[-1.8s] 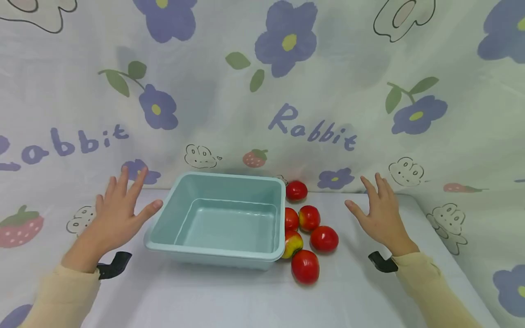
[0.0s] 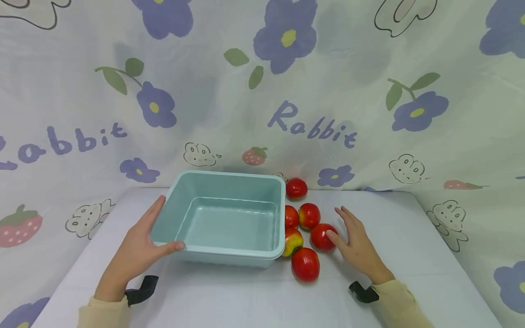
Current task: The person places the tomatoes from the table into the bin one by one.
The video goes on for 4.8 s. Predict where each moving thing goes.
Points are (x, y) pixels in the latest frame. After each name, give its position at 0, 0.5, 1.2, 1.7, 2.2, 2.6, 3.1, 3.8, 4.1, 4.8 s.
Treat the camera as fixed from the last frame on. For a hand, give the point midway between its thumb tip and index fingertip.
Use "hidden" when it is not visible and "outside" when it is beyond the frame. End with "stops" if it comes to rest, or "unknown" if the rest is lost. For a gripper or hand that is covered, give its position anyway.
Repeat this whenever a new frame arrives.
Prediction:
red and yellow tomato: (323, 237) (323, 237) (324, 236) (327, 232) (328, 225) (328, 218) (322, 213) (310, 204) (305, 204) (287, 206)
right hand: (324, 222) (319, 230) (319, 231) (323, 226) (325, 219) (325, 213) (320, 208) (307, 200) (301, 200) (281, 205)

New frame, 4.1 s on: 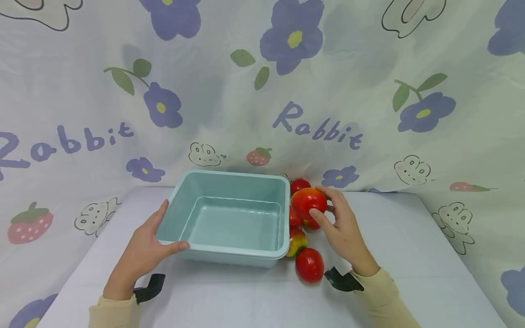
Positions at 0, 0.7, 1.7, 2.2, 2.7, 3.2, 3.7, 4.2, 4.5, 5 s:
red and yellow tomato: (309, 204) (291, 206) (271, 222) (268, 229) (210, 220) stops
right hand: (305, 200) (285, 205) (263, 225) (258, 231) (264, 228) (280, 215) (293, 205) (299, 202) (302, 201) (305, 203)

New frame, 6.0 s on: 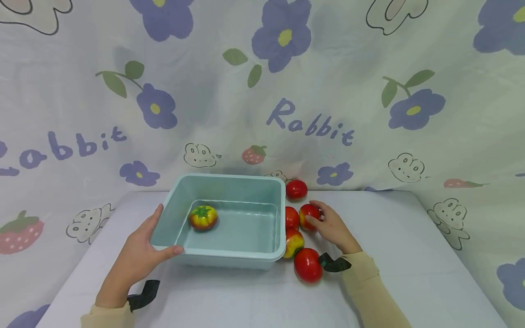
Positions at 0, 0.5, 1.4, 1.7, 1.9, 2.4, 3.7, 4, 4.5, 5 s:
red and yellow tomato: (310, 217) (311, 213) (312, 210) (312, 209) (311, 207) (308, 202) (293, 203) (286, 207) (274, 216) (268, 222)
right hand: (300, 210) (302, 210) (303, 207) (303, 205) (302, 204) (301, 201) (286, 205) (279, 210) (267, 221) (260, 227)

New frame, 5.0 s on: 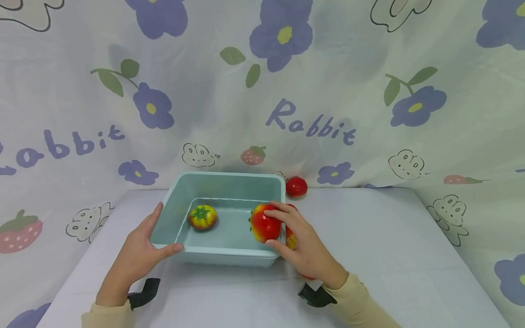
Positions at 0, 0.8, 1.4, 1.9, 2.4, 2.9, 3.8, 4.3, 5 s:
red and yellow tomato: (266, 223) (213, 234) stops
red and yellow tomato: (307, 276) (307, 276) (307, 276) (307, 276) (307, 276) (307, 276) (307, 276) (307, 265) (311, 265)
right hand: (257, 228) (264, 223) (286, 216) (303, 226) (309, 237) (308, 245) (302, 259) (301, 263) (308, 259)

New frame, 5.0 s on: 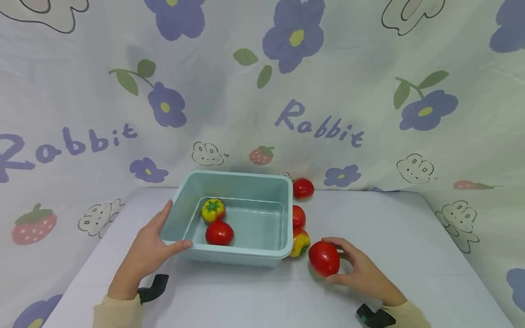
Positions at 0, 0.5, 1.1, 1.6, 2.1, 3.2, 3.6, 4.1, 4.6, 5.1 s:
red and yellow tomato: (324, 259) (326, 250) (324, 235) (318, 228) (312, 224) (298, 203) (292, 205) (285, 207) (267, 231) (267, 231)
right hand: (315, 260) (318, 252) (316, 237) (310, 229) (303, 226) (284, 211) (276, 212) (266, 215) (269, 215) (290, 199)

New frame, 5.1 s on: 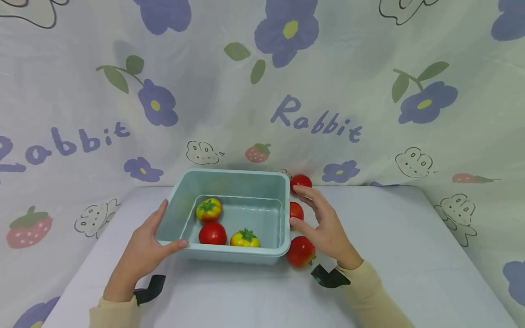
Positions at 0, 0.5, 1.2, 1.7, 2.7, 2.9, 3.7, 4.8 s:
red and yellow tomato: (300, 252) (300, 252) (300, 252) (300, 252) (306, 267) (306, 267) (310, 263) (309, 244)
right hand: (283, 205) (295, 214) (306, 238) (304, 249) (299, 259) (299, 259) (302, 251) (307, 225)

